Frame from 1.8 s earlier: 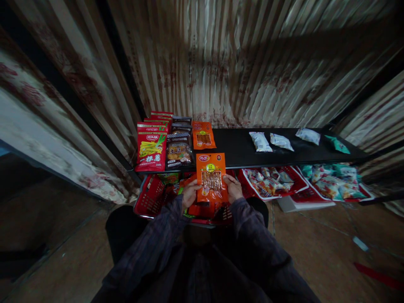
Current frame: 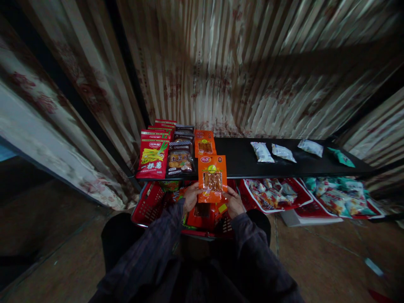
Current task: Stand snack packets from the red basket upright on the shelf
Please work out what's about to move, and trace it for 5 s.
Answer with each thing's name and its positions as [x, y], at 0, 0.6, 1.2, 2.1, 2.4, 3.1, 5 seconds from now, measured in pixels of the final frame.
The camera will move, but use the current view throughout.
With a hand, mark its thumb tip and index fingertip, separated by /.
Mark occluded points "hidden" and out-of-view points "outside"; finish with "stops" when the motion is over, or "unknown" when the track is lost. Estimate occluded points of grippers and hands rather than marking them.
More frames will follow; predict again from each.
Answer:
orange snack stick packet: [212, 178] [212, 175] [211, 162] [206, 153] [205, 153] [204, 152] [206, 161]
left hand: [205, 191]/[206, 184] [205, 187]/[203, 183] [204, 172]/[202, 170] [197, 161]/[198, 156] [195, 161]/[195, 155] [202, 161]/[201, 162] [207, 143]/[202, 137]
right hand: [221, 192]/[221, 186] [221, 188]/[222, 183] [218, 173]/[219, 169] [213, 160]/[214, 158] [213, 161]/[212, 158] unknown

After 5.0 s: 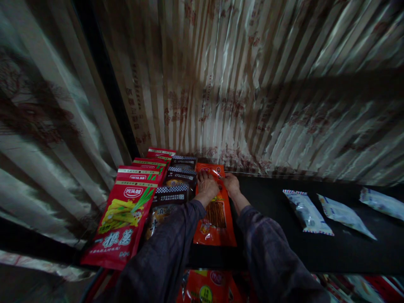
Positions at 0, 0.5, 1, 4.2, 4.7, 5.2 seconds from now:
left hand: [216, 184]/[209, 174] [215, 183]/[210, 178] [215, 184]/[211, 178] [210, 193]/[204, 182] [216, 214]/[206, 199] [214, 213]/[204, 199]

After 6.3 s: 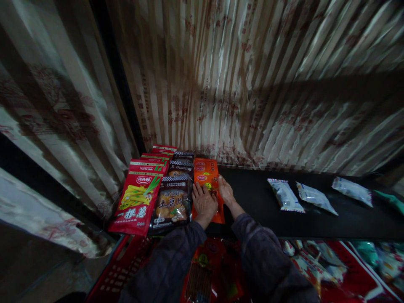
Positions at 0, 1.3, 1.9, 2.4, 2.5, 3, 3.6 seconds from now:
left hand: [211, 195]/[203, 186] [212, 194]/[204, 184] [213, 200]/[207, 188] [213, 196]/[207, 185] [212, 196]/[207, 184] [213, 196]/[207, 185] [214, 198]/[211, 188]
right hand: [220, 175]/[214, 177] [221, 177]/[217, 177] [220, 181]/[215, 182] [219, 181]/[215, 180] [219, 182]/[215, 180] [218, 181]/[215, 179] [221, 189]/[218, 184]

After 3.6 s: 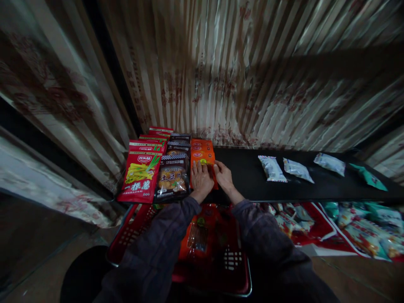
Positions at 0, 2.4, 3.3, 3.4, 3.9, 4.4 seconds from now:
orange snack stick packet: [198, 236] [199, 239] [200, 239] [200, 237] [203, 230] [203, 224]
right hand: [215, 165]/[212, 162] [210, 225]/[212, 222] [213, 225]/[212, 223] [214, 223]/[213, 221] [216, 223]/[216, 219] [215, 226]/[215, 221]

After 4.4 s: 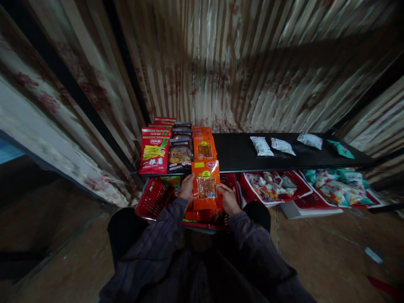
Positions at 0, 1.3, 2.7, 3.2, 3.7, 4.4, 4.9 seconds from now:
orange snack stick packet: [206, 185] [211, 176] [214, 181] [207, 182] [205, 189] [206, 194] [209, 191]
left hand: [196, 172]/[195, 174] [203, 186]/[204, 177] [210, 189]/[208, 179] [207, 184]/[210, 184] [203, 189]/[202, 188] [199, 185]/[201, 186] [203, 191]/[201, 188]

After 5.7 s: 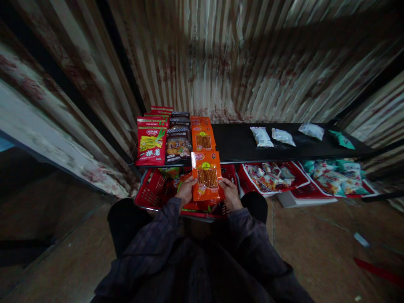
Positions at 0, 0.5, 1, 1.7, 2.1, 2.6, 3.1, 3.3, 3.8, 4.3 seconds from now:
orange snack stick packet: [206, 176] [209, 173] [209, 166] [208, 157] [206, 153] [205, 145] stops
left hand: [200, 180]/[199, 177] [204, 185]/[203, 178] [206, 176]/[203, 172] [207, 165]/[204, 163] [205, 159]/[203, 157] [201, 154]/[200, 147] [199, 152]/[197, 144] [199, 151]/[197, 143] [199, 155]/[199, 145] [201, 158]/[203, 149]
right hand: [218, 181]/[218, 179] [221, 179]/[221, 177] [221, 172]/[220, 171] [218, 165]/[217, 163] [216, 158]/[216, 157] [214, 151]/[214, 150] [213, 148]/[212, 147] [212, 148]/[211, 147] [213, 149]/[211, 147] [213, 149]/[213, 143]

